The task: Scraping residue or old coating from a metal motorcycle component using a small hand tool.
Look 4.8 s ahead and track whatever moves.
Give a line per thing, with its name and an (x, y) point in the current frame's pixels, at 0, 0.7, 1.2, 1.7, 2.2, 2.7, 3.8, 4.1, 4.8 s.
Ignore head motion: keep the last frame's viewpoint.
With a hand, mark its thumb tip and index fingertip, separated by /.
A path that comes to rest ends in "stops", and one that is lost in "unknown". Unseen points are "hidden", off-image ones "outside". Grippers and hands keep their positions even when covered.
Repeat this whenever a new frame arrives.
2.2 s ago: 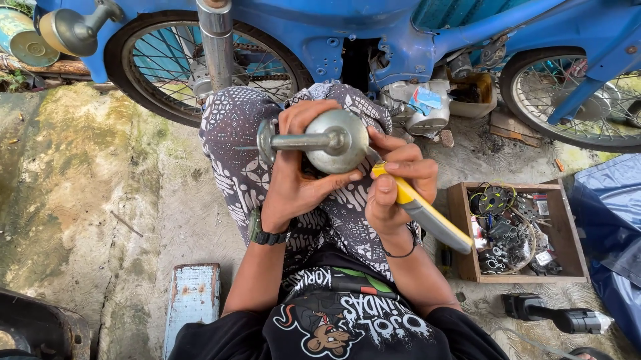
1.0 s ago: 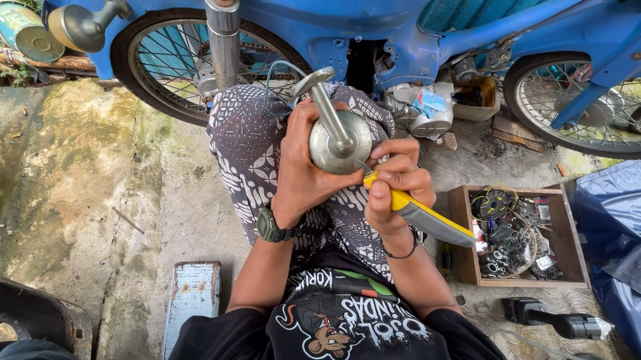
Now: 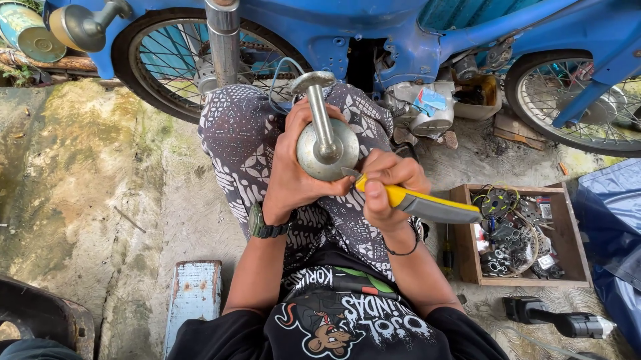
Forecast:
metal turn signal with amber lens: (327, 143) (319, 146) (306, 171) (315, 174) (312, 178) (310, 177) (312, 170) (313, 169) (305, 166)
yellow and grey utility knife: (417, 202) (411, 200) (419, 220) (399, 217) (384, 221) (384, 222) (371, 221) (378, 220) (364, 226)
left hand: (361, 176)/(339, 121) (354, 178)/(316, 122) (331, 212)/(308, 142) (328, 188)/(319, 156) (329, 179)/(318, 167) (322, 175)/(307, 166) (326, 166)/(313, 159) (326, 167)/(314, 159) (325, 169)/(308, 156)
right hand: (366, 178)/(374, 182) (378, 173)/(386, 161) (394, 204)/(398, 172) (366, 191)/(380, 177) (350, 194)/(363, 192) (352, 199)/(361, 200) (340, 195)/(355, 195) (353, 189)/(361, 191) (334, 199)/(348, 198)

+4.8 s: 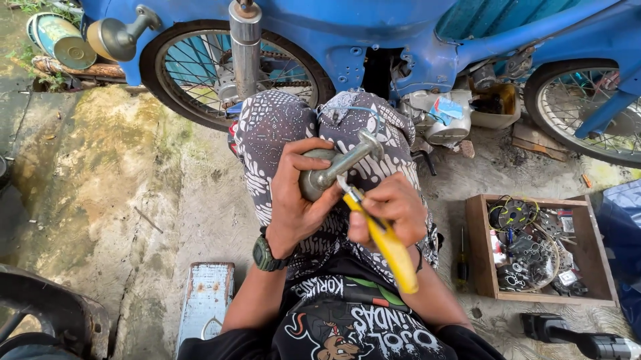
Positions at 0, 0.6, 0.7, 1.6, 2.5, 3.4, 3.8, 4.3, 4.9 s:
metal turn signal with amber lens: (324, 175) (327, 176) (325, 177) (330, 182) (332, 184) (330, 185) (332, 185) (338, 182) (340, 183)
yellow and grey utility knife: (382, 236) (391, 228) (387, 235) (397, 235) (387, 245) (402, 233) (388, 245) (398, 247) (405, 245)
left hand: (345, 179)/(328, 165) (345, 175)/(331, 165) (344, 176)/(330, 166) (349, 178)/(335, 172) (350, 181)/(336, 175) (348, 181)/(333, 175) (349, 181)/(336, 176) (351, 182)/(342, 180) (355, 187)/(347, 183)
right hand: (352, 208)/(365, 207) (368, 193)/(377, 194) (368, 197)/(367, 208) (372, 199)/(381, 199) (359, 214)/(369, 216) (374, 197)/(386, 199) (358, 213)/(369, 214) (371, 212)/(378, 214) (375, 211)/(386, 213)

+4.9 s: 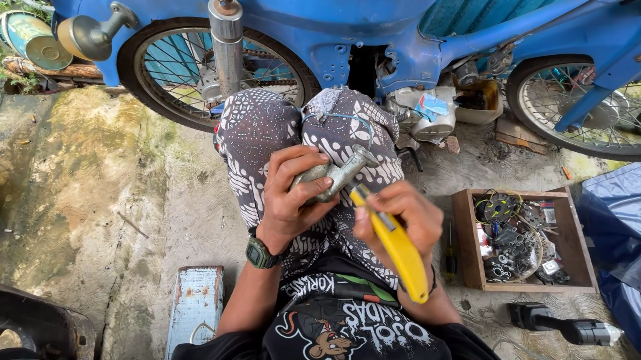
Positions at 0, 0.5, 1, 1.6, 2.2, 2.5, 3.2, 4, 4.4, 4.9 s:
metal turn signal with amber lens: (327, 180) (329, 180) (328, 180) (325, 182) (322, 182) (322, 182) (317, 177) (323, 173) (321, 170) (332, 149)
yellow and grey utility knife: (393, 240) (400, 237) (399, 236) (387, 241) (381, 243) (383, 242) (376, 236) (389, 230) (427, 210) (421, 184)
left hand: (342, 184)/(334, 180) (341, 183)/(334, 180) (339, 179)/(332, 178) (337, 178)/(328, 177) (336, 178)/(326, 174) (336, 178)/(325, 174) (337, 176)/(321, 167) (315, 174)/(311, 160) (342, 172)/(330, 153) (347, 171)/(352, 131)
right hand: (362, 207)/(373, 208) (370, 200)/(379, 203) (370, 199)/(379, 202) (361, 205)/(369, 208) (352, 208)/(363, 211) (354, 207)/(365, 210) (348, 205)/(362, 205) (362, 198)/(370, 195) (408, 179)/(424, 166) (392, 156)/(400, 141)

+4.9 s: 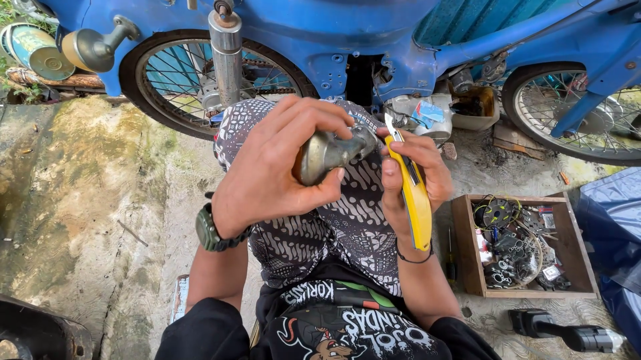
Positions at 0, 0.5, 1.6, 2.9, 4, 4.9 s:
metal turn signal with amber lens: (325, 155) (338, 122) (317, 123) (310, 112) stops
yellow and grey utility knife: (413, 188) (383, 190) (393, 211) (391, 215) (404, 185) (399, 196)
left hand: (341, 176)/(344, 137) (316, 99)/(322, 79) (314, 118)/(325, 85) (302, 105)/(308, 73) stops
right hand: (385, 161)/(391, 147) (360, 152)/(367, 139) (351, 186)/(362, 183) (362, 216)/(369, 187) (357, 176)/(370, 167) (351, 186)/(361, 179)

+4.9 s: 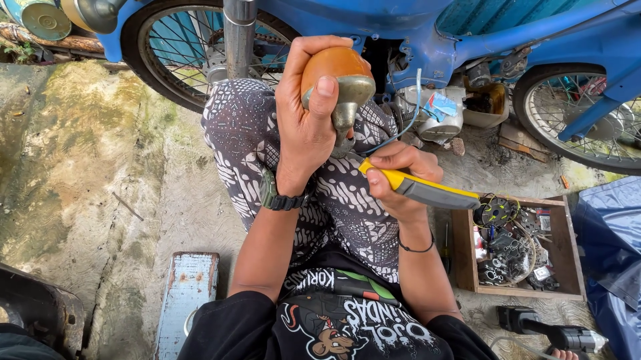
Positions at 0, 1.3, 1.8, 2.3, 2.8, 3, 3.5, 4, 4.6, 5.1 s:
metal turn signal with amber lens: (342, 89) (337, 96) (332, 101) (331, 102) (330, 103) (330, 103) (327, 104) (321, 105) stops
yellow and grey utility knife: (417, 187) (410, 198) (408, 198) (402, 202) (409, 199) (407, 200) (398, 206) (397, 202) stops
left hand: (333, 77)/(343, 46) (335, 99)/(336, 54) (329, 108)/(321, 58) (329, 112)/(317, 62) (330, 114)/(316, 62) (330, 114)/(315, 63) (324, 115)/(310, 64) (317, 116)/(303, 65) (316, 116)/(300, 65) (310, 111)/(296, 64)
right hand: (367, 173)/(378, 166) (366, 170)/(378, 169) (366, 169)/(378, 168) (361, 173)/(375, 174) (370, 167)/(381, 168) (367, 168)/(379, 169) (356, 174)/(368, 178) (356, 169)/(369, 175) (351, 172)/(363, 172) (348, 175)/(363, 177)

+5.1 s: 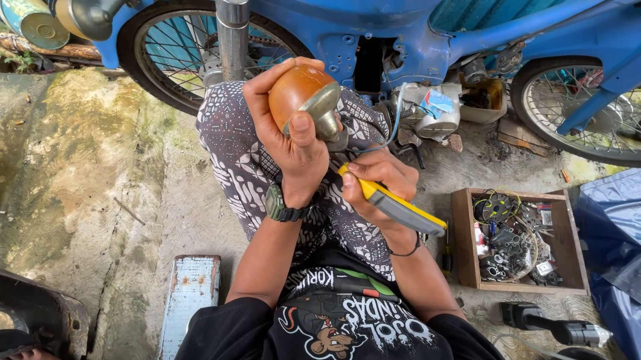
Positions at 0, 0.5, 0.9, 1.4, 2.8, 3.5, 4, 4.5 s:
metal turn signal with amber lens: (311, 104) (295, 109) (334, 134) (359, 143) (419, 8) outside outside (411, 26)
yellow and grey utility knife: (391, 201) (432, 213) (436, 233) (471, 180) (568, 28) (535, 53) (569, 52) (507, 68)
left hand: (302, 113)/(288, 67) (252, 114)/(268, 68) (290, 136)/(305, 88) (347, 148)/(350, 113) (410, 4)/outside outside outside outside/(397, 19)
right hand: (345, 175)/(359, 177) (420, 210)/(421, 183) (416, 216)/(421, 197) (443, 142)/(482, 134) (514, 84)/outside (520, 95)/(553, 23) (561, 57)/(603, 21) (488, 65)/(500, 51)

